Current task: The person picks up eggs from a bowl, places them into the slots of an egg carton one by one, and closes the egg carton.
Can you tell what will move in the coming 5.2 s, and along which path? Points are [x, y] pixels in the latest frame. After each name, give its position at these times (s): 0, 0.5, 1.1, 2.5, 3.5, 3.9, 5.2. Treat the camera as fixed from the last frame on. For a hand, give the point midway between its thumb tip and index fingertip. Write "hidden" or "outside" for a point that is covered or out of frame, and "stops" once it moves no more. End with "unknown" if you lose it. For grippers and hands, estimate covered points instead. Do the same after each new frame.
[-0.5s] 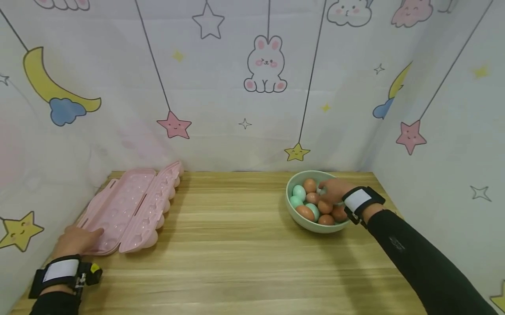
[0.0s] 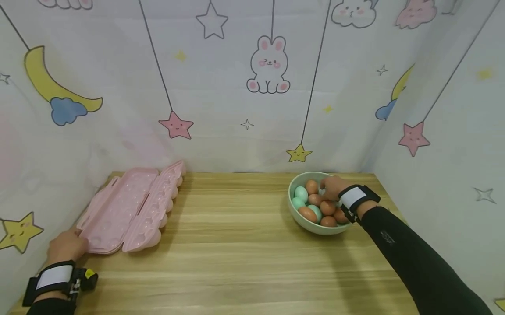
pink egg carton: [136, 210] [156, 209] [182, 209] [218, 211] [220, 212] stops
pale gray egg: [322, 192] [321, 190] [325, 189] [254, 177] [246, 182] [247, 182] [251, 181]
right hand: [312, 196] [316, 196] [318, 192] [249, 177] [244, 179] [244, 180] [308, 200]

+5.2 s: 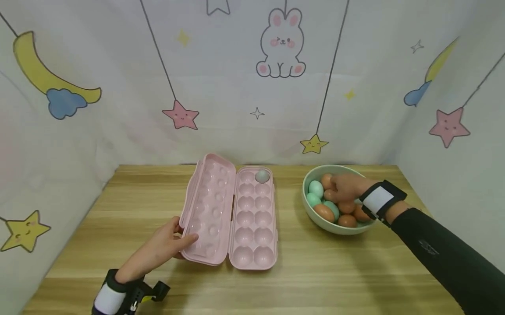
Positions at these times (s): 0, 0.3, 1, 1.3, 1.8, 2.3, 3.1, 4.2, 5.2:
brown egg: [346, 207] [345, 206] [306, 178] [273, 178] hidden hidden [245, 176] stops
right hand: [325, 197] [331, 204] [296, 178] [265, 176] [245, 167] [236, 172] [244, 170] [313, 209] [317, 214]

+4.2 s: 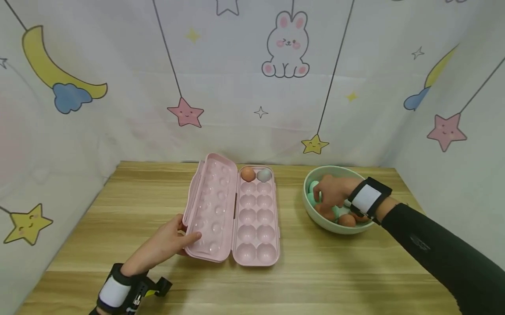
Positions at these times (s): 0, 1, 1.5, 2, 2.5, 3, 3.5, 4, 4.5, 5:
brown egg: [325, 212] [322, 211] [318, 197] [282, 179] [276, 182] [269, 184] [264, 187] stops
right hand: [313, 206] [317, 212] [309, 197] [274, 180] [251, 181] [251, 183] [260, 178] [301, 179] [306, 197] [308, 204]

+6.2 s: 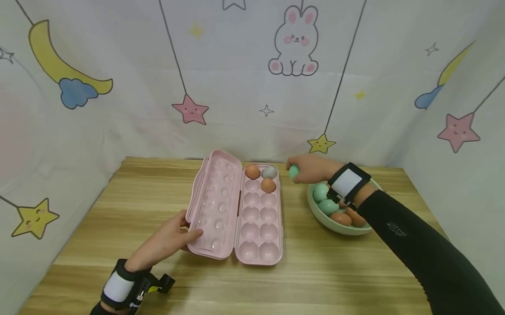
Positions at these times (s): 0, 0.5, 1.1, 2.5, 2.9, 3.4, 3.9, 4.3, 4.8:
mint green egg: [294, 172] [252, 179] [249, 185] stops
mint green egg: [321, 192] [321, 192] [321, 192] [321, 192] [322, 196] [319, 197] [303, 173] [274, 187] [264, 200]
right hand: [286, 174] [247, 181] [244, 184] [313, 188] [312, 195] [312, 198] [294, 176] [269, 189] [261, 200]

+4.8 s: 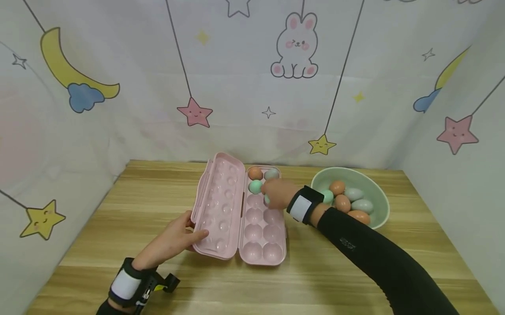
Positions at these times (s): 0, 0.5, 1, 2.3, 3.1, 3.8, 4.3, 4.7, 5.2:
mint green egg: [326, 197] [326, 197] [326, 197] [324, 198] [296, 173] [255, 193] [252, 199] stops
right hand: [264, 199] [262, 200] [289, 181] [315, 200] [285, 177] [250, 195] [246, 198] [256, 187] [311, 174]

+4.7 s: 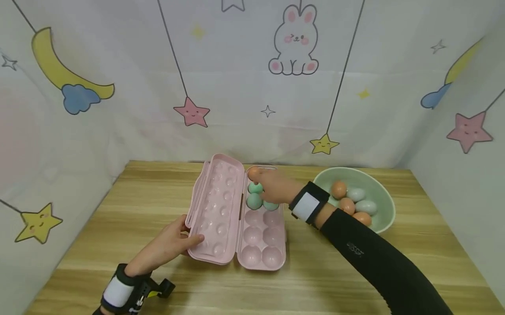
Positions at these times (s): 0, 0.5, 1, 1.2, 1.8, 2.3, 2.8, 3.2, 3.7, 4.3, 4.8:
brown egg: [339, 190] [339, 190] [339, 190] [336, 193] [329, 196] [322, 176] [292, 190] [270, 211] [267, 219] stops
right hand: [255, 188] [313, 174] [332, 187] [331, 192] [321, 198] [312, 177] [283, 190] [264, 211] [262, 218] [273, 209] [321, 207]

